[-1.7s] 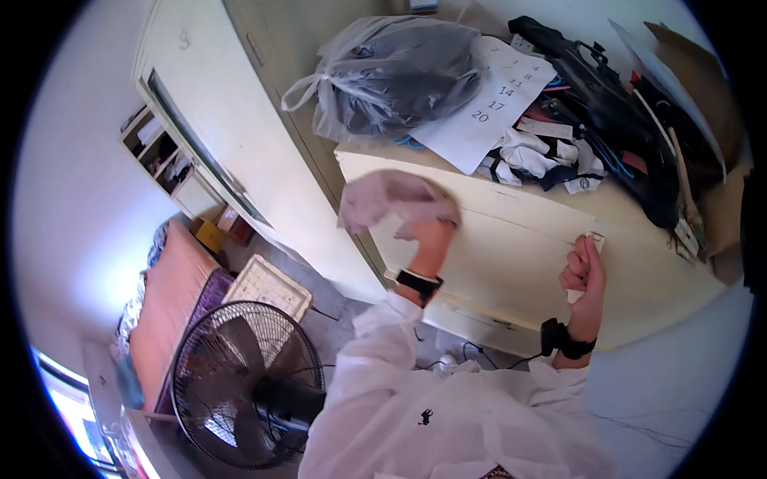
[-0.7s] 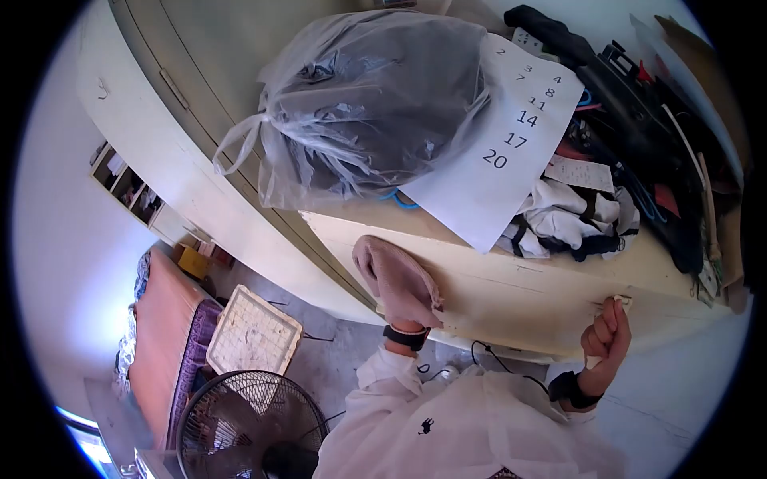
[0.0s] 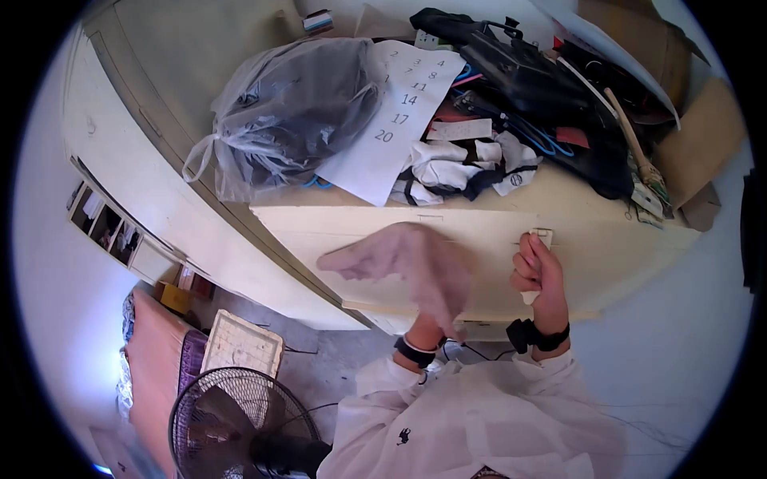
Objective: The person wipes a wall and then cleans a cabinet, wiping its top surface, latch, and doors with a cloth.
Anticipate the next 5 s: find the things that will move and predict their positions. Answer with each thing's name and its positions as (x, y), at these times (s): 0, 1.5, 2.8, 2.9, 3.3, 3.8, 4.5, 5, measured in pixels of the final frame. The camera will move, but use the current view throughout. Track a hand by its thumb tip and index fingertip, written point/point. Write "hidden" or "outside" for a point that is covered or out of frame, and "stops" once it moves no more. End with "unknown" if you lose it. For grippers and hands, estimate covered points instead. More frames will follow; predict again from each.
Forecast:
pink cleaning cloth: (410, 260) (456, 401) outside (304, 478) (306, 459) (307, 462) outside (447, 474)
left hand: (451, 266)/(430, 238) (449, 381)/(452, 375) (298, 473)/(293, 465) (291, 469)/(287, 460) (289, 453)/(278, 443) (293, 455)/(274, 450) outside (467, 467)/(459, 460)
right hand: (534, 232)/(537, 259) (536, 244)/(528, 262) (535, 243)/(532, 258) (536, 243)/(533, 259) (537, 241)/(533, 258) (536, 244)/(532, 261) (538, 243)/(535, 261) (535, 290)/(513, 296)

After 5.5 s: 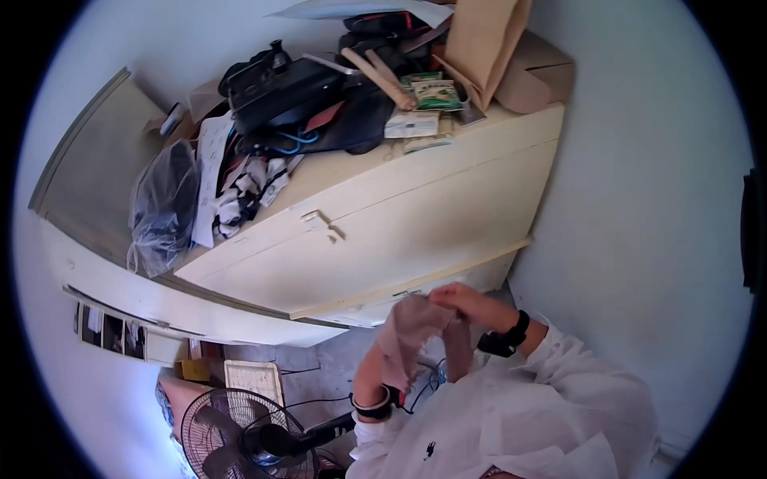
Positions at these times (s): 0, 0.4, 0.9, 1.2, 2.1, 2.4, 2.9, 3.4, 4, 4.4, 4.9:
pink cleaning cloth: (416, 333) (526, 193) (494, 188) (490, 190) (319, 218) (328, 209) (346, 199) (349, 198) (378, 183) (460, 216) (464, 231)
cream hasp latch: (324, 226) (324, 226) (322, 239) (321, 243) (319, 230) (322, 232) (318, 231) (317, 230) (318, 229) (316, 229) (320, 237)
left hand: (413, 355)/(415, 333) (323, 245)/(312, 239) (319, 235)/(323, 232) (311, 228)/(332, 225) (318, 231)/(334, 218) (316, 230)/(332, 222) (312, 226)/(330, 236) (312, 227)/(331, 236) (314, 227)/(329, 235) (312, 228)/(331, 233) (319, 239)/(332, 230)
right hand: (435, 296)/(423, 300) (540, 188)/(525, 185) (501, 169)/(493, 160) (500, 167)/(491, 158) (278, 184)/(283, 179) (288, 201)/(290, 184) (306, 187)/(309, 179) (300, 180)/(309, 165) (365, 209)/(343, 188) (457, 239)/(447, 228) (464, 248)/(452, 239)

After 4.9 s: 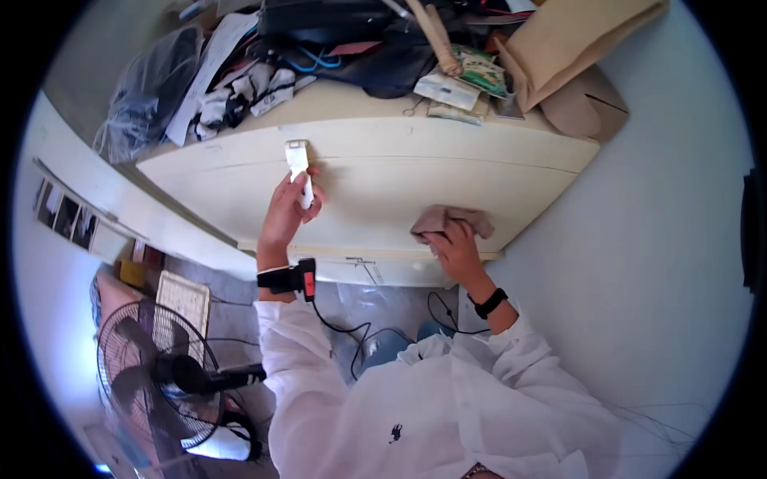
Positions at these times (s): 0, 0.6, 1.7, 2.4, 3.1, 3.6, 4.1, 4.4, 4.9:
pink cleaning cloth: (449, 222) (432, 271) (442, 254) (443, 258) (435, 270) (366, 257) (369, 260) (367, 268) (374, 270)
left hand: (298, 173)/(315, 168) (287, 338)/(290, 333) (330, 265)/(327, 249) (326, 257)/(322, 247) (319, 251)/(320, 244) (320, 248)/(320, 243) (320, 248)/(319, 243) (319, 248)/(318, 243) (340, 277)/(338, 273)
right hand: (442, 239)/(434, 225) (446, 257)/(445, 256) (428, 258)/(425, 251) (432, 265)/(434, 256) (423, 279)/(431, 269) (357, 268)/(352, 264) (358, 277)/(363, 278) (368, 277)/(371, 280) (365, 275)/(367, 279)

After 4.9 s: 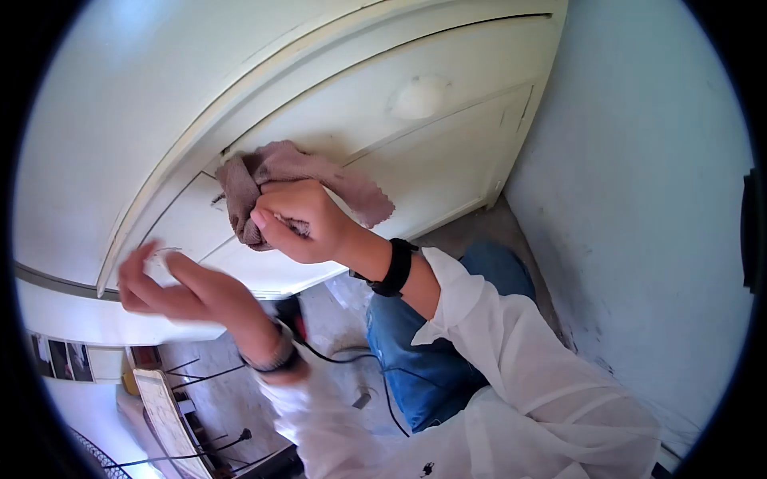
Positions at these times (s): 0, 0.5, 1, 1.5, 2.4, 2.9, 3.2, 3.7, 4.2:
pink cleaning cloth: (282, 182) (277, 184) (270, 188) (351, 143) (411, 196) (413, 205) (417, 206) (411, 202) (375, 244)
cream panelled cabinet door: (270, 266) (270, 266) (270, 266) (267, 254) (282, 247) (282, 247) (282, 247) (282, 247) (273, 245)
left hand: (171, 253)/(159, 240) (556, 471)/(532, 477) (417, 388)/(422, 379) (351, 240)/(351, 238) (411, 227)/(411, 215) (405, 225)/(407, 214) (408, 227)/(412, 221) (360, 254)/(358, 249) (363, 253)/(341, 247)
right hand: (259, 212)/(278, 222) (254, 211)/(275, 222) (260, 224)/(277, 225) (429, 149)/(424, 133) (411, 214)/(401, 198) (404, 223)/(396, 214) (410, 222)/(400, 213) (407, 215)/(397, 209) (383, 239)/(368, 223)

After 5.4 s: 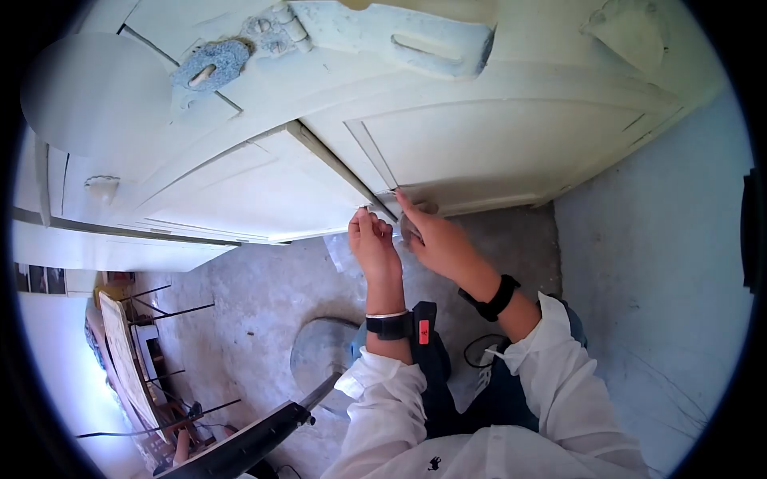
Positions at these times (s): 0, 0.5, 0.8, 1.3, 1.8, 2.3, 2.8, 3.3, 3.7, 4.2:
pink cleaning cloth: (413, 223) (410, 227) (411, 230) (415, 227) (487, 164) (486, 143) (513, 149) (477, 155) (478, 155) (460, 159)
left hand: (359, 208)/(365, 210) (359, 203)/(364, 205) (359, 202)/(365, 205) (357, 202)/(364, 203) (357, 201)/(375, 202) (359, 202)/(376, 201) (356, 205)/(375, 205) stops
right hand: (416, 234)/(402, 191) (415, 228)/(402, 193) (420, 228)/(404, 206) (421, 222)/(410, 202) (522, 151)/(528, 138) (478, 185)/(468, 153) (505, 175)/(509, 138) (475, 192)/(463, 152) (470, 195)/(466, 147) (454, 206)/(450, 154)

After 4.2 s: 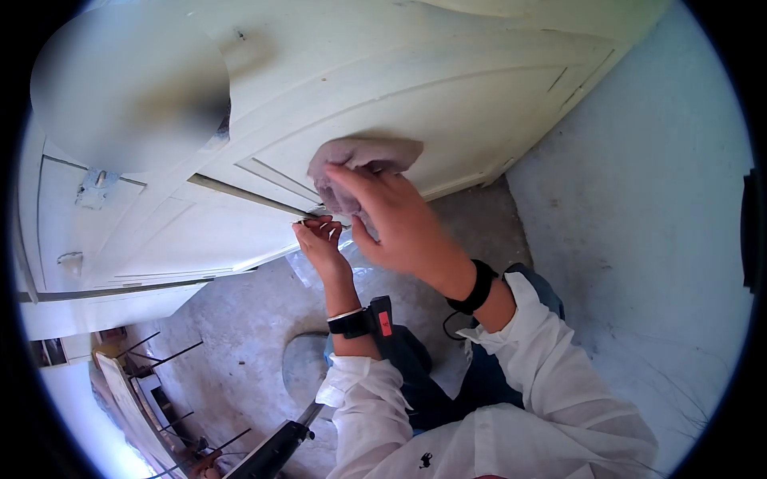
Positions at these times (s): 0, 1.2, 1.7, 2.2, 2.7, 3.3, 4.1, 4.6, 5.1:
pink cleaning cloth: (357, 165) (415, 174) (414, 176) (412, 175) (414, 175) (364, 190) (483, 163) (483, 170) (494, 164)
cream panelled cabinet door: (194, 237) (203, 244) (201, 243) (198, 243) (198, 242) (212, 237) stops
left hand: (293, 221)/(316, 219) (292, 228)/(316, 226) (295, 230)/(312, 230) (296, 235)/(309, 233) (297, 236)/(298, 230) (317, 236)/(315, 233) (438, 176)/(448, 175) (447, 191)/(447, 176) (477, 189)/(473, 173)
right hand: (364, 212)/(341, 164) (420, 179)/(400, 180) (415, 180)/(401, 182) (416, 179)/(400, 180) (416, 180)/(400, 181) (367, 212)/(356, 208) (483, 172)/(478, 159) (492, 180)/(497, 152) (500, 182)/(505, 154)

